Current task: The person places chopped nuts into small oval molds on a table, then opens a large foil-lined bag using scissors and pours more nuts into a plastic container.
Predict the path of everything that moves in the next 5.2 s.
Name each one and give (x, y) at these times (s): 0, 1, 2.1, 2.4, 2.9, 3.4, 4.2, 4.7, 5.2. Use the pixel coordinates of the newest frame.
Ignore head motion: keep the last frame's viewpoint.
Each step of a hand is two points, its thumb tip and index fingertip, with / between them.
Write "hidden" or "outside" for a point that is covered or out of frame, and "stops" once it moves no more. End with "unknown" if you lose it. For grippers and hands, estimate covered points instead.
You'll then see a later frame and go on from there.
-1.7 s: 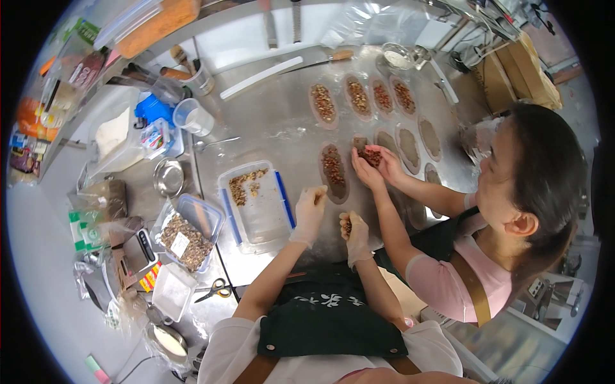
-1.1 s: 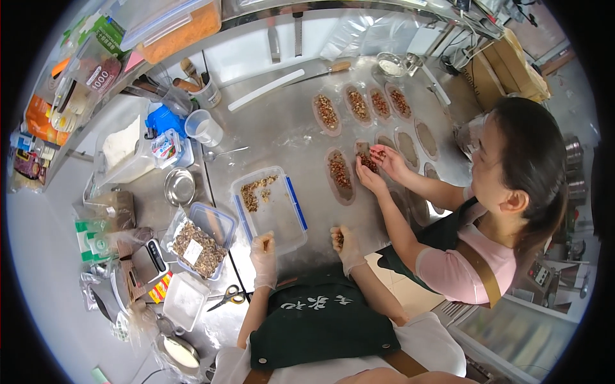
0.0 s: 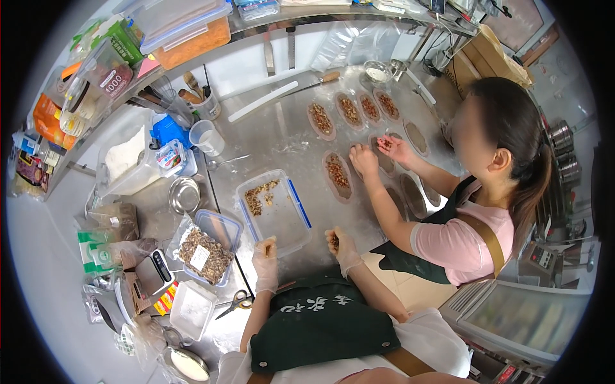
handful of chopped nuts: (332, 241) (331, 241) (331, 240) (331, 240) (330, 240) (330, 240) (343, 230) (362, 197) (362, 187)

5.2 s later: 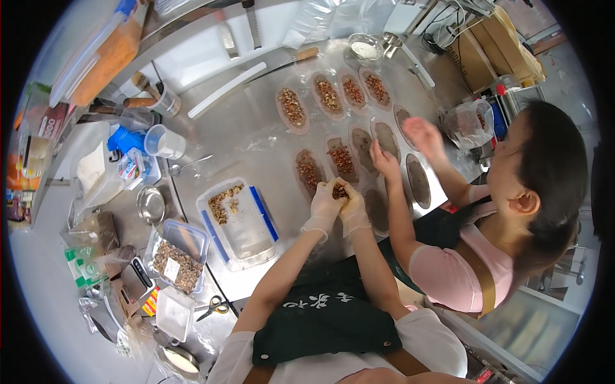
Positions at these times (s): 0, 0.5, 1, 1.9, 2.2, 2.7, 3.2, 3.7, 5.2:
handful of chopped nuts: (339, 191) (346, 167) (344, 160) stops
left hand: (344, 199)/(339, 180) (347, 176)/(343, 164) (336, 170)/(334, 154) (340, 178)/(336, 160) (342, 182)/(339, 164) (339, 181)/(335, 165) (318, 196)/(317, 182) (273, 242)/(274, 230) (250, 264)/(250, 253)
right hand: (347, 184)/(340, 179) (353, 170)/(351, 162) (351, 162)/(350, 152) (357, 170)/(354, 159) (357, 178)/(353, 166) (361, 181)/(361, 168) (355, 184)/(355, 172) (346, 143)/(341, 136) (247, 216)/(247, 208)

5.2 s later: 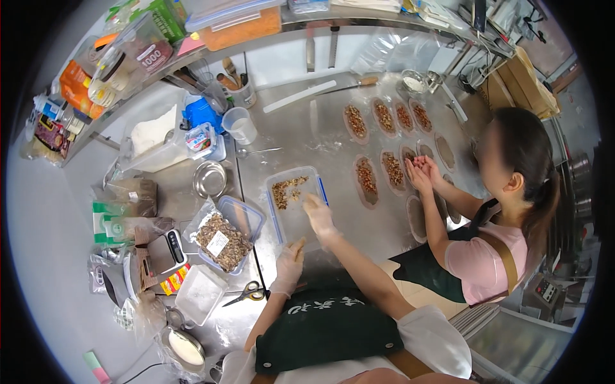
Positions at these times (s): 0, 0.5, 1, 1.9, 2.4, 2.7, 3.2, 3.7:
clear plastic container with blue clips: (297, 204) (293, 209) (313, 208) (337, 227) (337, 227) (332, 224) (327, 225) (321, 221)
left hand: (296, 252)/(298, 242) (277, 241)/(268, 229) (299, 231)/(296, 220) (317, 240)/(306, 226) (317, 240)/(303, 221) (315, 238)/(300, 219) (308, 240)/(294, 223) (305, 237)/(292, 226)
right hand: (301, 206)/(300, 201) (321, 217)/(324, 201) (342, 211)/(343, 184) (323, 219)/(326, 200) (313, 223)/(313, 210) (308, 218)/(308, 210) (317, 200)/(313, 202) (319, 201)/(314, 205)

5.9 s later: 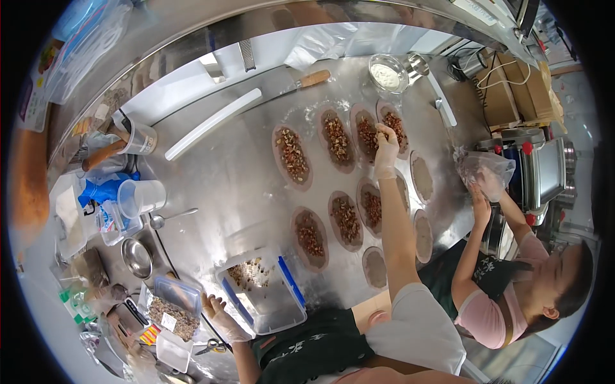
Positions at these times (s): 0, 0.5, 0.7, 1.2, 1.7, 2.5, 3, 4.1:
handful of chopped nuts: (379, 135) (370, 122) (368, 121) (370, 124) (374, 127) (369, 133) stops
left hand: (211, 300)/(202, 293) (210, 300)/(202, 293) (210, 299)/(203, 293) (210, 299)/(203, 292) (209, 300)/(202, 292) (212, 299)/(206, 291) (212, 298)/(206, 290) (248, 300)/(229, 289)
right hand: (379, 133)/(377, 126) (374, 123)/(370, 110) (372, 124)/(364, 108) (376, 123)/(373, 110) (384, 127)/(383, 114) (377, 161)/(378, 161) (381, 149)/(380, 144) (331, 220)/(328, 212)

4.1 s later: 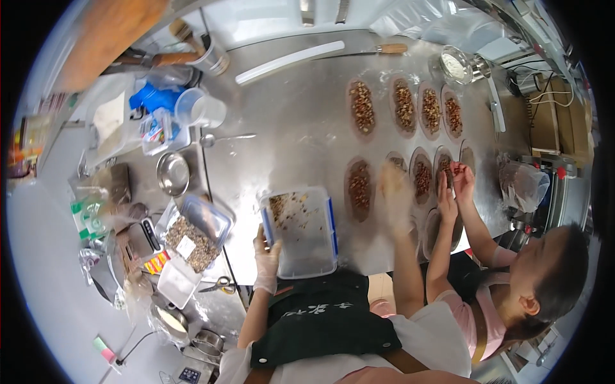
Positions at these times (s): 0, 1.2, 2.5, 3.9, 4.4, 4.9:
clear plastic container with blue clips: (299, 231) (313, 240) (301, 237) (307, 248) (308, 231) (302, 209)
handful of chopped nuts: hidden (284, 221) (275, 233) (290, 234) (306, 231) (446, 143)
left hand: (276, 242)/(259, 227) (286, 248)/(272, 222) (277, 243)/(263, 220) (282, 252)/(269, 226) (283, 240)/(275, 222) (272, 224)/(257, 209)
right hand: (383, 174)/(380, 167) (294, 226)/(297, 203) (295, 232)/(291, 215) (292, 211)/(287, 214) (310, 211)/(304, 210) (444, 132)/(439, 128)

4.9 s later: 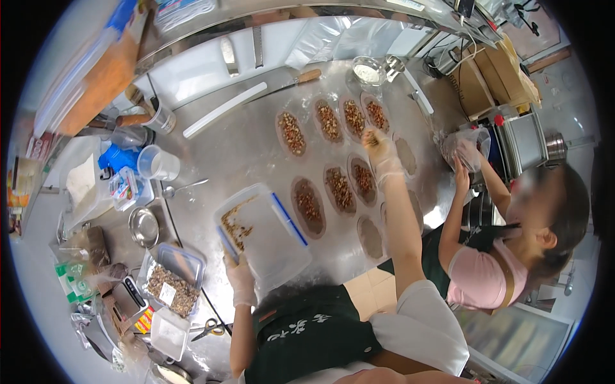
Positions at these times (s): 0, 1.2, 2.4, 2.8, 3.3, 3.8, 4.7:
clear plastic container with blue clips: (262, 237) (249, 243) (272, 235) (274, 243) (272, 243) (273, 245) (279, 236)
handful of chopped nuts: (371, 138) (374, 112) (369, 118) stops
handful of chopped nuts: hidden hidden (248, 224) (254, 229) (252, 232) (252, 245) (284, 220)
left hand: (239, 258)/(223, 247) (232, 264)/(212, 258) (257, 254)/(232, 239) (257, 261)/(234, 244) (254, 263)/(231, 246) (253, 262)/(238, 247) (259, 252)/(241, 237)
right hand: (369, 131)/(365, 129) (380, 111)/(374, 101) (255, 224)/(250, 217) (257, 229)/(253, 223) (255, 231)/(253, 226) (257, 251)/(248, 242) (278, 227)/(275, 221)

